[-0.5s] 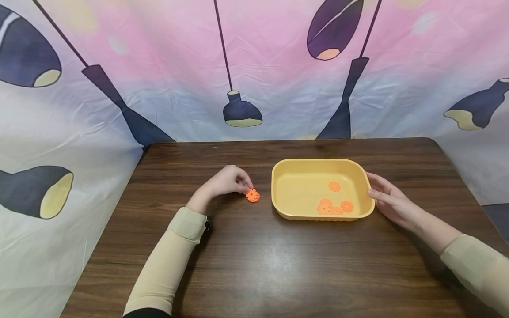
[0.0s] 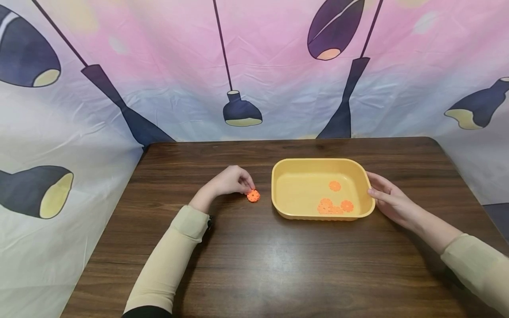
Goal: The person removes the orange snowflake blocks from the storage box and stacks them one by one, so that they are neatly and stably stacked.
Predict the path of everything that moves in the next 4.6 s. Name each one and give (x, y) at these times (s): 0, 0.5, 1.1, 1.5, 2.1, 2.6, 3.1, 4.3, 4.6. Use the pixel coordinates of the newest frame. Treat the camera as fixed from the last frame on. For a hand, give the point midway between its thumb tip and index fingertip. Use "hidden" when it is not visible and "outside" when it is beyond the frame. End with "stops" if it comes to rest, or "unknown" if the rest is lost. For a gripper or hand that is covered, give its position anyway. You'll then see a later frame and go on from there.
orange snowflake block: (323, 208) (323, 208) (323, 208) (323, 208) (323, 208) (323, 208) (325, 208) (323, 204) (317, 198)
left hand: (245, 190) (246, 188) (267, 176) (290, 180) (310, 191) (318, 201) (320, 207) (315, 198) (310, 192)

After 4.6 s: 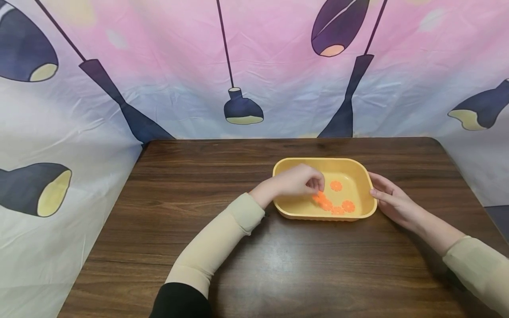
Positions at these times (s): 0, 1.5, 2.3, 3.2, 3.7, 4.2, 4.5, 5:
orange snowflake block: (319, 198) (258, 188) (254, 193) stops
left hand: (312, 191) (250, 184) (246, 189) (247, 188) (267, 175) (298, 180) (309, 186) (318, 195)

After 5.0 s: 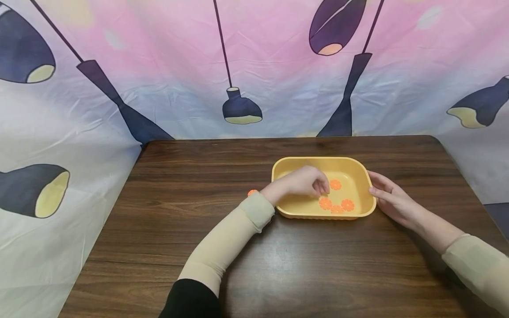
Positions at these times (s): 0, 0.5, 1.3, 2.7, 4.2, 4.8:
orange snowflake block: (325, 203) (326, 203) (325, 203) (285, 182) (254, 193) (253, 194)
left hand: (317, 194) (321, 202) (319, 204) (279, 178) (245, 189) (245, 190)

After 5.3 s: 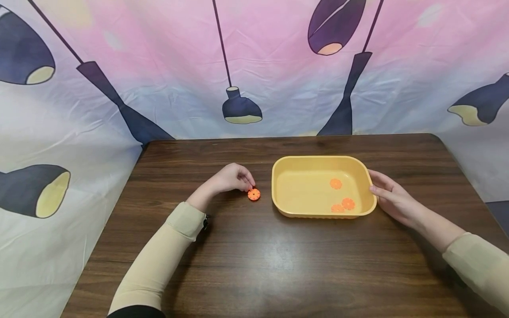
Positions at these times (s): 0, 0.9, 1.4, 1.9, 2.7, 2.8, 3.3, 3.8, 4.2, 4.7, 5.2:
orange snowflake block: (337, 208) (337, 208) (337, 208) (337, 208) (337, 208) (337, 208) (337, 208) (336, 209) (335, 208) (326, 202) (316, 190)
left hand: (245, 188) (277, 175) (303, 186) (321, 197) (332, 207) (333, 207) (334, 211) (334, 211) (330, 210) (321, 200) (310, 186)

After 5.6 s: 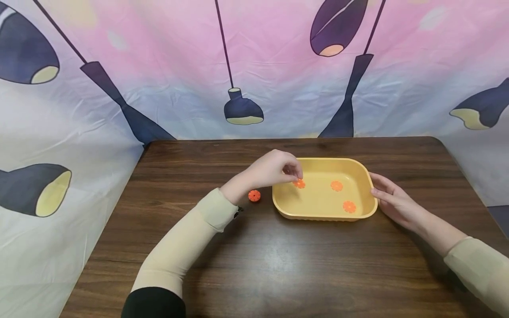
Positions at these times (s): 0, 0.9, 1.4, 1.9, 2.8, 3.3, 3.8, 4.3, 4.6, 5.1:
orange snowflake block: (300, 184) (256, 184) (254, 193) stops
left hand: (294, 180) (248, 180) (245, 188) (245, 190) (246, 189) (259, 177) (289, 176) (313, 186) (324, 194) (338, 203)

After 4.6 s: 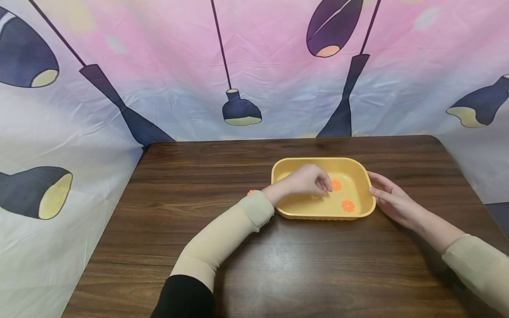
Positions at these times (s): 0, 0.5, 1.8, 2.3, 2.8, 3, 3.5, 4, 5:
orange snowflake block: (348, 206) (348, 206) (345, 209) (342, 208) (339, 208) (339, 200) (308, 187) (271, 185) (253, 193)
left hand: (322, 194) (336, 202) (339, 210) (337, 209) (334, 205) (333, 198) (302, 183) (265, 182) (246, 189)

